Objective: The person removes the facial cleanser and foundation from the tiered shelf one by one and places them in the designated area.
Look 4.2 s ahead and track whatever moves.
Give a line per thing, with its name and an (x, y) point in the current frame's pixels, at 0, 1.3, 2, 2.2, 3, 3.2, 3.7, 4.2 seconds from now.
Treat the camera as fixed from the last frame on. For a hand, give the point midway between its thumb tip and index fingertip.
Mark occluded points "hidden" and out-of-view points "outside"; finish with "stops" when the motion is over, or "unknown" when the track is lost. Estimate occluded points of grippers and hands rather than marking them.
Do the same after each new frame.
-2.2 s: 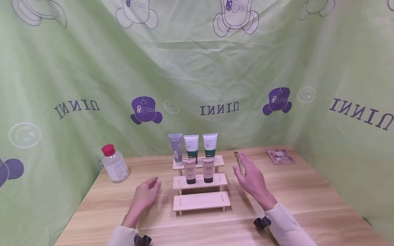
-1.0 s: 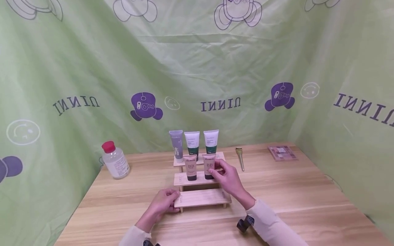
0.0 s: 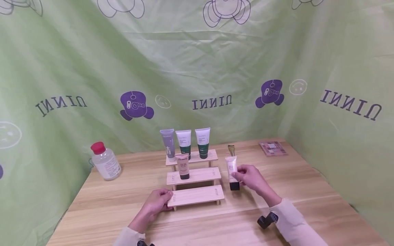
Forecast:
pink BB cream tube with black cap: (233, 174) (229, 186) stops
pink BB cream tube with black cap: (183, 166) (183, 166) (184, 167) (184, 167) (231, 155) (241, 167) (245, 185) (244, 185)
right hand: (234, 174) (231, 186) (186, 166) (184, 167) (232, 156) (244, 166) (246, 184) (246, 185)

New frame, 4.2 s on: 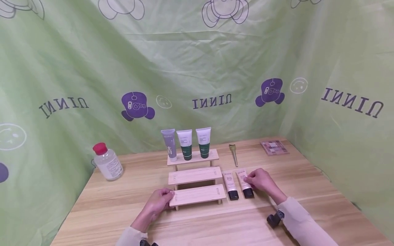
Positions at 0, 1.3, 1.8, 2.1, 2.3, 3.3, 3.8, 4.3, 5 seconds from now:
white and green cleanser tube: (204, 143) (203, 143) (208, 141) (224, 141) (240, 149) (260, 181) stops
right hand: (247, 183) (205, 145) (209, 144) (225, 145) (242, 152) (263, 186) (265, 184) (267, 176) (192, 146)

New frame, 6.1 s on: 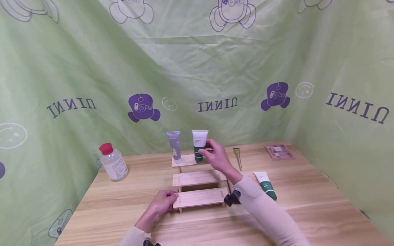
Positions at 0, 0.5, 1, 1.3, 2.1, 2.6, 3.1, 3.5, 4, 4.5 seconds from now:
white and green cleanser tube: (199, 146) (251, 146) (278, 165) (282, 176) (281, 183) stops
lavender cleanser tube: (175, 146) (175, 146) (175, 146) (175, 146) (175, 146) (175, 146) (175, 146) (176, 145) (185, 142) (273, 148)
right hand: (201, 148) (251, 149) (280, 169) (285, 180) (285, 185) (277, 164) (196, 145) (175, 149) (185, 146) (273, 151)

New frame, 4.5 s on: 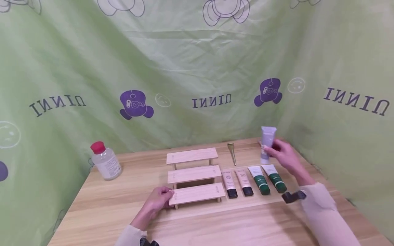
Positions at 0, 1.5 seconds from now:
lavender cleanser tube: (267, 143) (289, 175)
right hand: (266, 147) (291, 176)

